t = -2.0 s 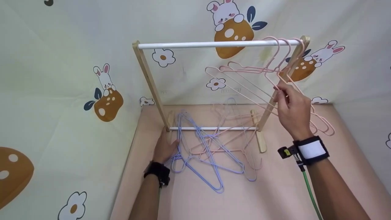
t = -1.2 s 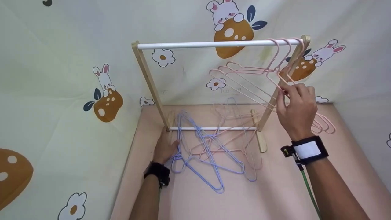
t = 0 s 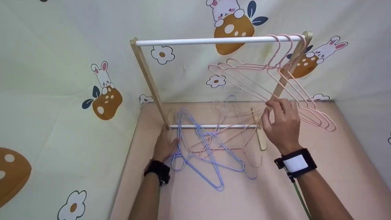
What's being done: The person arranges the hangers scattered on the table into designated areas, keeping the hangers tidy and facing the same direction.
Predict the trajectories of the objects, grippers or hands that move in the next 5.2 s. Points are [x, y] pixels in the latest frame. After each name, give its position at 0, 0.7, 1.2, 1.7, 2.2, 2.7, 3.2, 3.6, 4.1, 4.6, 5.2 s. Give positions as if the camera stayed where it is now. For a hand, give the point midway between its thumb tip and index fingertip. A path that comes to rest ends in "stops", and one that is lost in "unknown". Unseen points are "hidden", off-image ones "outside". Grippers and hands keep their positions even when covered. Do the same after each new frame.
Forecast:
pink hanger: [230, 137] [230, 137] [230, 137] [229, 137] [229, 136] [233, 138] [239, 141] [245, 144] [250, 147] [252, 149] [252, 152]
right hand: [265, 107] [251, 142] [248, 150] [243, 152] [242, 153] [249, 150] [259, 144] [260, 142] [262, 145] [262, 153] [259, 149]

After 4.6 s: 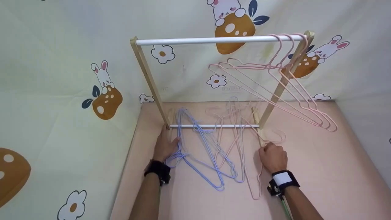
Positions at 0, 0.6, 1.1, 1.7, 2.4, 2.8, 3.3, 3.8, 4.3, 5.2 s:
pink hanger: [252, 149] [253, 152] [264, 149] [268, 139] [265, 125] [268, 109] [268, 87] stops
right hand: [263, 153] [259, 150] [261, 143] [264, 135] [263, 120] [269, 102] [275, 78] stops

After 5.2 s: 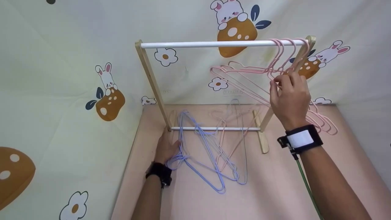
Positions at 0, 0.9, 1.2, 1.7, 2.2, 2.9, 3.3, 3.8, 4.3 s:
pink hanger: [268, 92] [261, 87] stops
pale blue hanger: [233, 138] [233, 138] [233, 138] [233, 138] [232, 138] [216, 134] [212, 132] stops
right hand: [274, 80] [264, 95] [254, 113] [249, 136] [242, 147] [222, 146] [220, 148] [220, 151] [227, 154]

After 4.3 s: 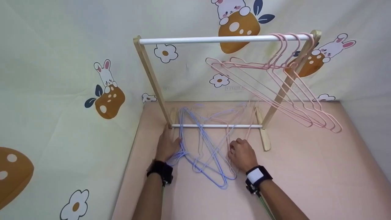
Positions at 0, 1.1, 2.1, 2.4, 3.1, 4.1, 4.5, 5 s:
pink hanger: [239, 131] [252, 134] [256, 127] [254, 128] [261, 126] [265, 124] [270, 120] [265, 110]
right hand: [228, 151] [251, 155] [271, 146] [272, 146] [280, 141] [300, 136] [307, 133] [305, 124]

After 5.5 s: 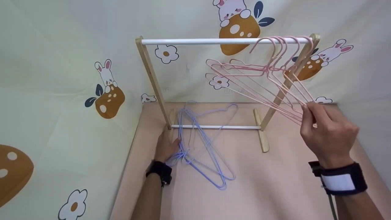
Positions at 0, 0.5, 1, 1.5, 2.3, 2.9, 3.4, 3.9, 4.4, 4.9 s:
pink hanger: [264, 89] [264, 81] [263, 81] [258, 88] stops
right hand: [306, 108] [300, 98] [296, 98] [288, 102] [285, 103] [283, 102] [283, 103] [256, 125] [254, 133] [262, 131]

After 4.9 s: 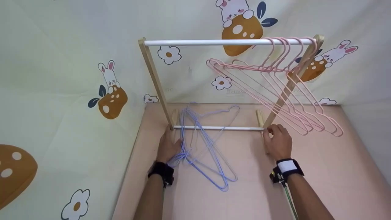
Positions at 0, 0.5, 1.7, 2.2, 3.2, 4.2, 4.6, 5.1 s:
pale blue hanger: [207, 129] [207, 129] [207, 129] [208, 129] [209, 130] [201, 122] [191, 119] [186, 111]
left hand: [173, 133] [173, 133] [184, 140] [193, 151] [193, 150] [179, 148] [164, 146] [154, 140]

